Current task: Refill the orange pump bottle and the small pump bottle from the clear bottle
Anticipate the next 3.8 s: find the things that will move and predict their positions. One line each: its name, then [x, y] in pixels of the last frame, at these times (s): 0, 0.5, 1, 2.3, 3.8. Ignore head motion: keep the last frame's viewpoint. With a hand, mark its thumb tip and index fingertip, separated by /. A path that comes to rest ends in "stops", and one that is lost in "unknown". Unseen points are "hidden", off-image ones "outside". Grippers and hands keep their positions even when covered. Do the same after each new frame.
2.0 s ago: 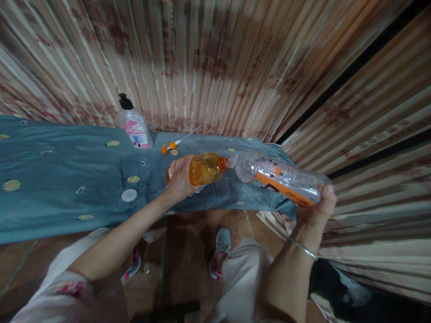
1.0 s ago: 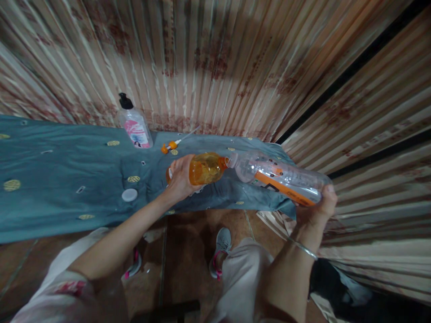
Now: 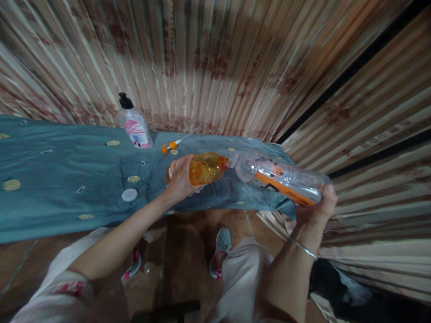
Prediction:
large clear bottle with orange label: [281, 179] [281, 180] [282, 180] [282, 179] [264, 172]
right hand: [329, 184]/[310, 183] [330, 184]/[310, 180] [330, 184]/[309, 180] [328, 185]/[309, 181] [304, 175]/[287, 175]

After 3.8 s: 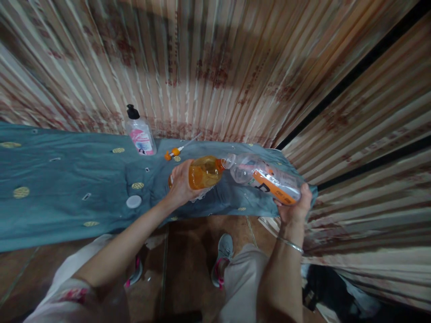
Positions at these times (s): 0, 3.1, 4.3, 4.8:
orange translucent bottle: [201, 174] [175, 162] [155, 164] [155, 164]
large clear bottle with orange label: [265, 179] [239, 163] [178, 180] [144, 175]
left hand: [206, 187]/[195, 162] [187, 182]/[170, 157] unknown
right hand: [305, 183]/[288, 182] [254, 177]/[237, 173] [202, 188]/[182, 195] [172, 190]/[170, 197]

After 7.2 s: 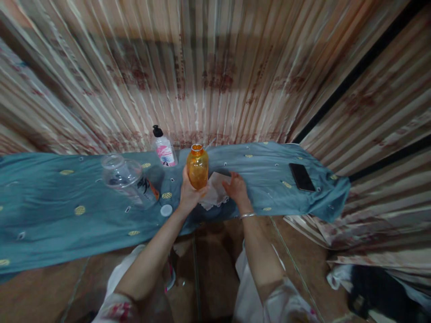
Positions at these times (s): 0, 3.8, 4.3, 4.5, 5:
white tissue: [215, 190] [202, 200] [202, 207] [208, 204] [209, 200]
right hand: [224, 182]/[228, 173] [197, 174]/[194, 178] [199, 178]/[190, 185] [201, 176]/[196, 184] [200, 174]/[201, 179]

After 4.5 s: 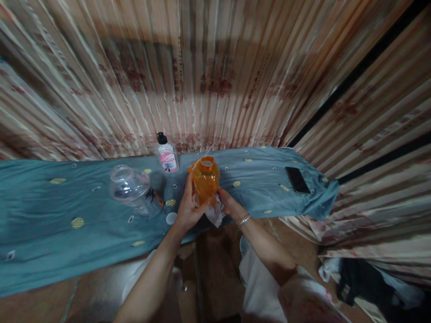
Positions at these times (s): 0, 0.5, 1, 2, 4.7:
orange translucent bottle: [205, 179] [197, 180] [197, 177] [199, 186] [201, 179]
white tissue: [215, 211] [217, 207] [212, 190] [215, 213] [230, 195]
left hand: [212, 201]/[197, 174] [208, 197]/[190, 177] [207, 193]/[189, 175] [216, 201]/[204, 187] [212, 193]/[199, 176]
right hand: [206, 183]/[201, 191] [206, 181]/[206, 185] [209, 180]/[208, 169] [213, 195]/[211, 192] [194, 162]/[197, 161]

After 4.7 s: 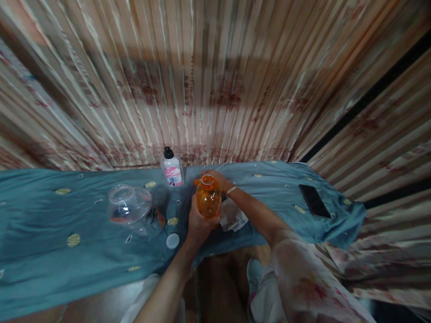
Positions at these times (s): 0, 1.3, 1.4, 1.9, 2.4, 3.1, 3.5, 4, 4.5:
orange translucent bottle: [208, 197] [221, 200] [221, 201] [226, 202] stops
orange pump head with tube: [199, 181] outside outside [259, 181] [241, 186] stops
left hand: [220, 214]/[206, 193] [232, 219]/[216, 195] [232, 219]/[217, 195] [236, 220]/[221, 195] [236, 219]/[224, 196] [235, 219]/[226, 199] stops
right hand: [201, 176]/[205, 175] outside/[419, 151] outside/[415, 157] [256, 192]/[250, 185] [236, 202]/[232, 194] [231, 200]/[234, 193] [239, 202]/[234, 182] [232, 203]/[234, 181] [230, 204]/[232, 180]

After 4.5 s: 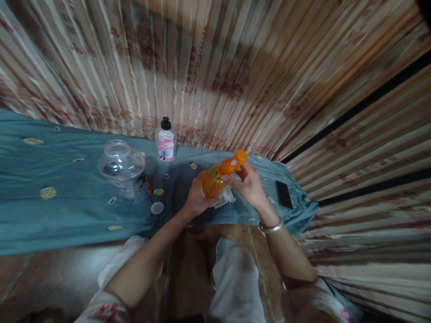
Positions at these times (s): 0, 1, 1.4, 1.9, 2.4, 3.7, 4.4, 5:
orange pump head with tube: [229, 166] [229, 167] [229, 166] [230, 166] [232, 166] [231, 166] [238, 164] [231, 166]
right hand: [220, 176]/[224, 160] [218, 176]/[223, 161] [221, 175]/[223, 164] [230, 173]/[224, 159] [220, 172]/[228, 162] [225, 173]/[228, 165] [235, 171]/[235, 160] [227, 175]/[226, 163]

